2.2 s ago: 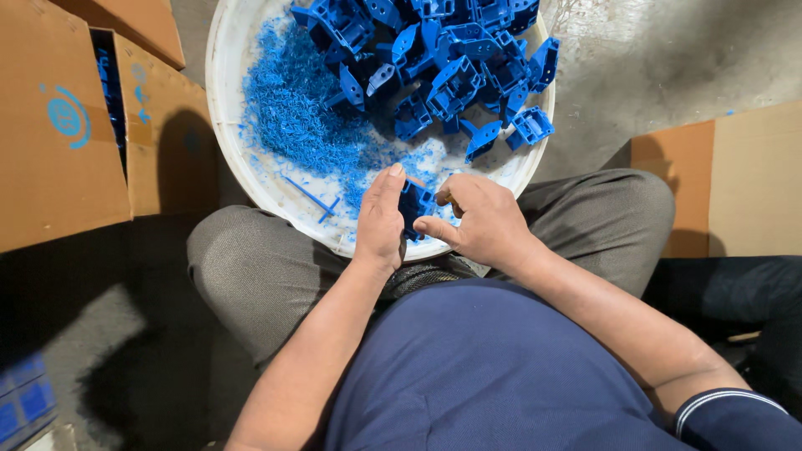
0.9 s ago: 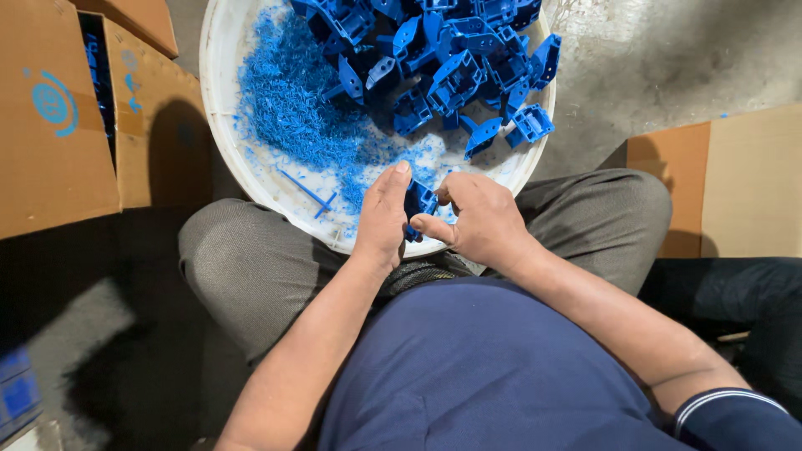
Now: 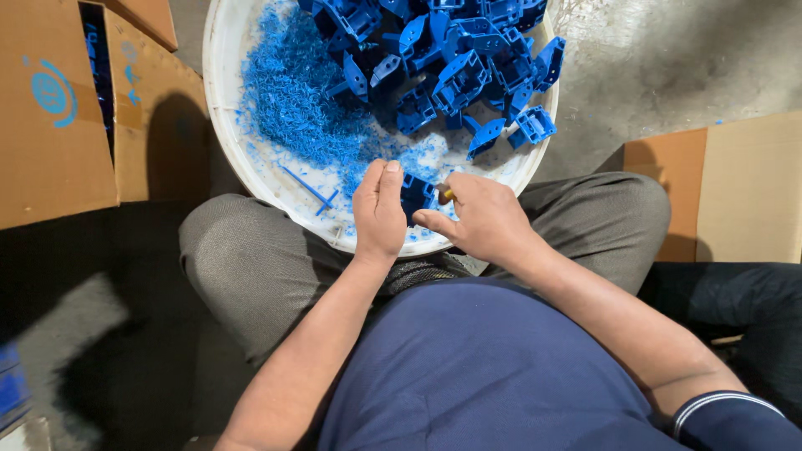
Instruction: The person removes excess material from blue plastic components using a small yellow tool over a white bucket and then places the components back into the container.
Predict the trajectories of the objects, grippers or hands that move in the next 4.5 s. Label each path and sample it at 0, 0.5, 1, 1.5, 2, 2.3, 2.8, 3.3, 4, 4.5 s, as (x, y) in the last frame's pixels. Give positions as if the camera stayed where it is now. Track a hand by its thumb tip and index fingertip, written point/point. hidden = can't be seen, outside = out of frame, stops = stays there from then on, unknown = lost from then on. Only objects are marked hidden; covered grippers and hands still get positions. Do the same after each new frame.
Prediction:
yellow utility knife: (447, 194) (443, 197) (450, 204) (460, 219) (439, 212) (441, 215) (443, 220) (448, 215) (468, 208) (452, 188)
left hand: (392, 166)/(397, 190) (400, 167)/(403, 189) (395, 167)/(401, 185) (411, 175)/(403, 162) (386, 155)/(396, 182) (393, 155)/(403, 187) (395, 156)/(409, 186) (387, 156)/(403, 174) (409, 177)/(401, 179) (408, 169)/(410, 175)
right hand: (417, 219)/(446, 200) (415, 218)/(447, 198) (421, 218)/(441, 204) (446, 182)/(447, 184) (413, 241)/(438, 212) (415, 242)/(441, 217) (418, 239)/(449, 222) (421, 234)/(447, 226) (443, 185)/(440, 187) (420, 219)/(437, 186)

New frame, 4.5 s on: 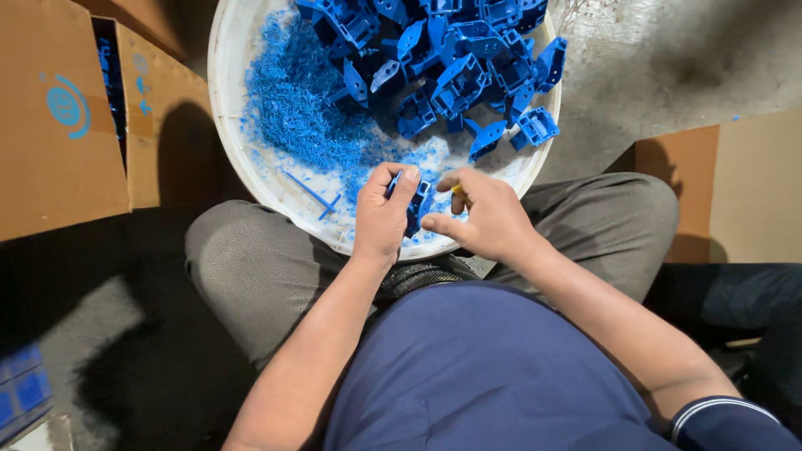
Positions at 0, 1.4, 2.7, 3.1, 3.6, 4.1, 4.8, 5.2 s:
yellow utility knife: (457, 192) (449, 214) (442, 198) (440, 196) (465, 205) (439, 200) (435, 197) (466, 209)
left hand: (414, 173)/(416, 179) (408, 195)/(413, 194) (419, 174)/(418, 186) (420, 172)/(416, 185) (413, 166)/(411, 181) (416, 167)/(414, 182) (413, 165)/(412, 180) (410, 162)/(411, 177)
right hand: (426, 223)/(443, 189) (421, 217)/(452, 221) (416, 243)/(442, 201) (412, 241)/(445, 201) (410, 235)/(439, 205) (409, 238)/(444, 205) (409, 242)/(441, 201) (408, 237)/(436, 208)

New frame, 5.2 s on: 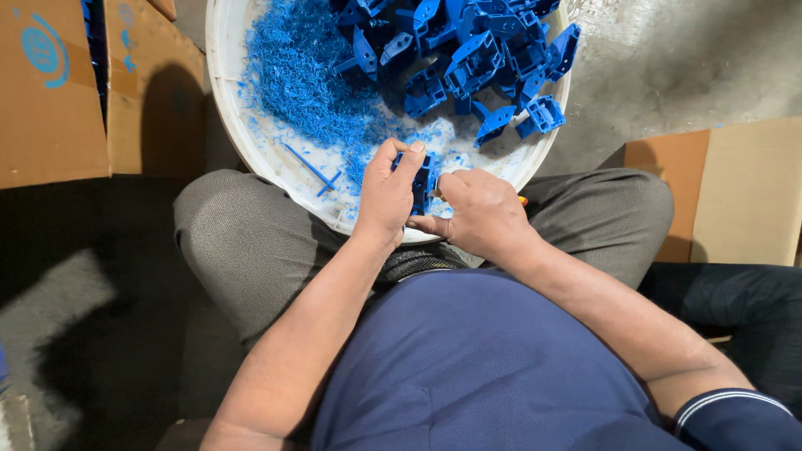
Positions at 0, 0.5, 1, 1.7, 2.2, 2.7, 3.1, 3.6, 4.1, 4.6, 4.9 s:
yellow utility knife: (474, 197) (445, 206) (447, 187) hidden hidden hidden (452, 191) stops
left hand: (418, 146)/(418, 161) (392, 143)/(397, 154) (385, 150)/(393, 157) (395, 144)/(397, 144) (412, 154)/(411, 165) (408, 153)/(405, 165) (398, 144)/(398, 164) (403, 146)/(402, 165) stops
right hand: (412, 222)/(442, 195) (414, 214)/(447, 214) (417, 202)/(446, 198) (455, 181)/(449, 182) (440, 163)/(450, 160) (435, 206)/(445, 205) (422, 219)/(439, 187) stops

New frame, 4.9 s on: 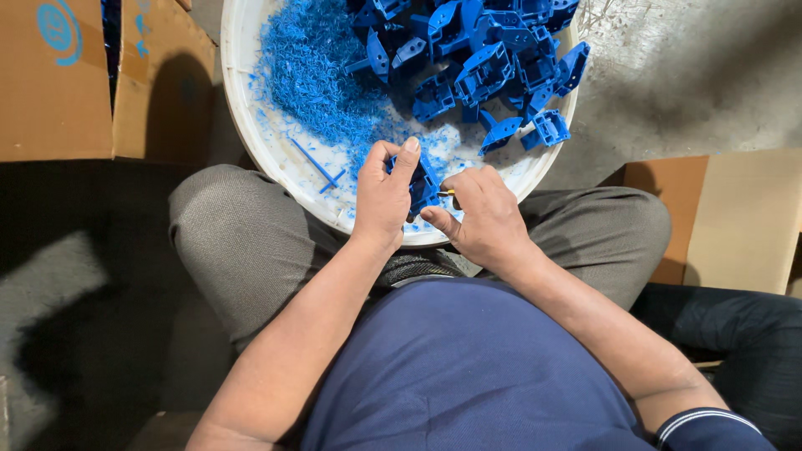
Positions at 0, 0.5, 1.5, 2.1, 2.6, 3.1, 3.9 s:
blue plastic component: (421, 184) (422, 185) (422, 183) (418, 189) (391, 207) (403, 166) (401, 167)
yellow utility knife: (451, 193) (452, 192) (447, 201) (497, 198) (445, 210) (476, 180) (444, 171)
left hand: (411, 144)/(408, 166) (412, 141)/(408, 164) (422, 145)/(408, 167) (415, 156)/(408, 172) (396, 161)/(385, 180) (404, 134)/(392, 154) (392, 135)/(393, 148)
right hand: (420, 216)/(446, 191) (420, 217)/(446, 191) (421, 216)/(446, 199) (418, 230)/(435, 198) (403, 231)/(408, 232) (419, 198)/(426, 200) (416, 190)/(421, 184)

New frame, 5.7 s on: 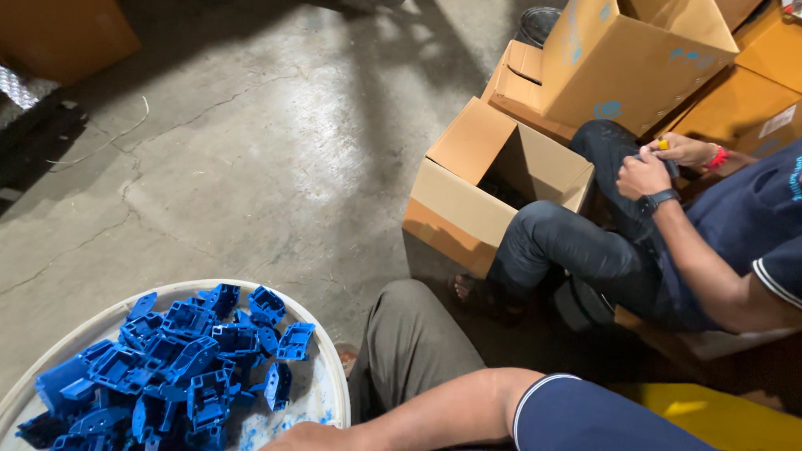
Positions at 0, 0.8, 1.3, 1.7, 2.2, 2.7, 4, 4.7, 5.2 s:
left hand: (230, 413)/(245, 400) outside outside outside outside outside outside stops

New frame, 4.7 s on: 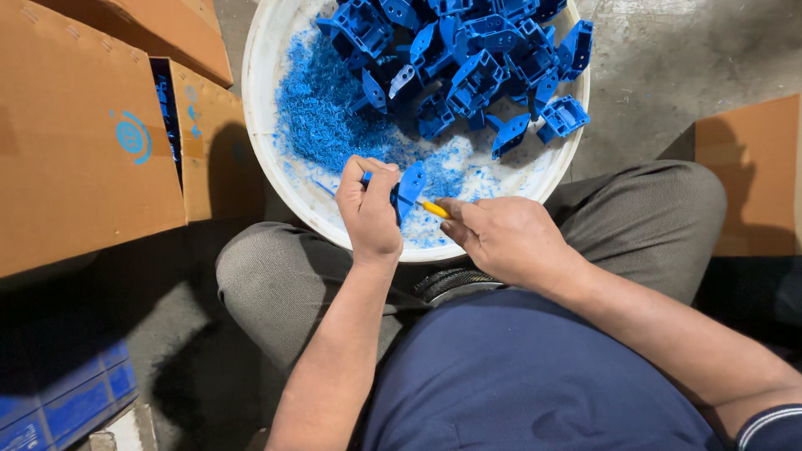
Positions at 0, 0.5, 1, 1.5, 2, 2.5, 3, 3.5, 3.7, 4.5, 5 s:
blue plastic component: (405, 190) (409, 191) (404, 190) (418, 177) (413, 185) (413, 188) stops
yellow utility knife: (441, 212) (443, 205) (449, 211) (457, 181) (446, 211) (444, 223) (439, 228) (444, 223) (442, 222) (444, 226) (447, 217)
left hand: (390, 169)/(387, 180) (392, 169)/(389, 183) (387, 166)/(383, 178) (404, 161)/(402, 151) (403, 167)/(398, 173) (401, 169)/(396, 177) (406, 174)/(398, 179) (402, 170)/(395, 177) stops
right hand: (443, 225)/(440, 205) (444, 219)/(443, 202) (449, 225)/(448, 210) (460, 199)/(447, 189) (455, 225)/(456, 217) (450, 234)/(446, 229) (447, 235)/(441, 225) (450, 238)/(436, 212) (447, 237)/(435, 213) (449, 240)/(434, 214) (450, 233)/(444, 208)

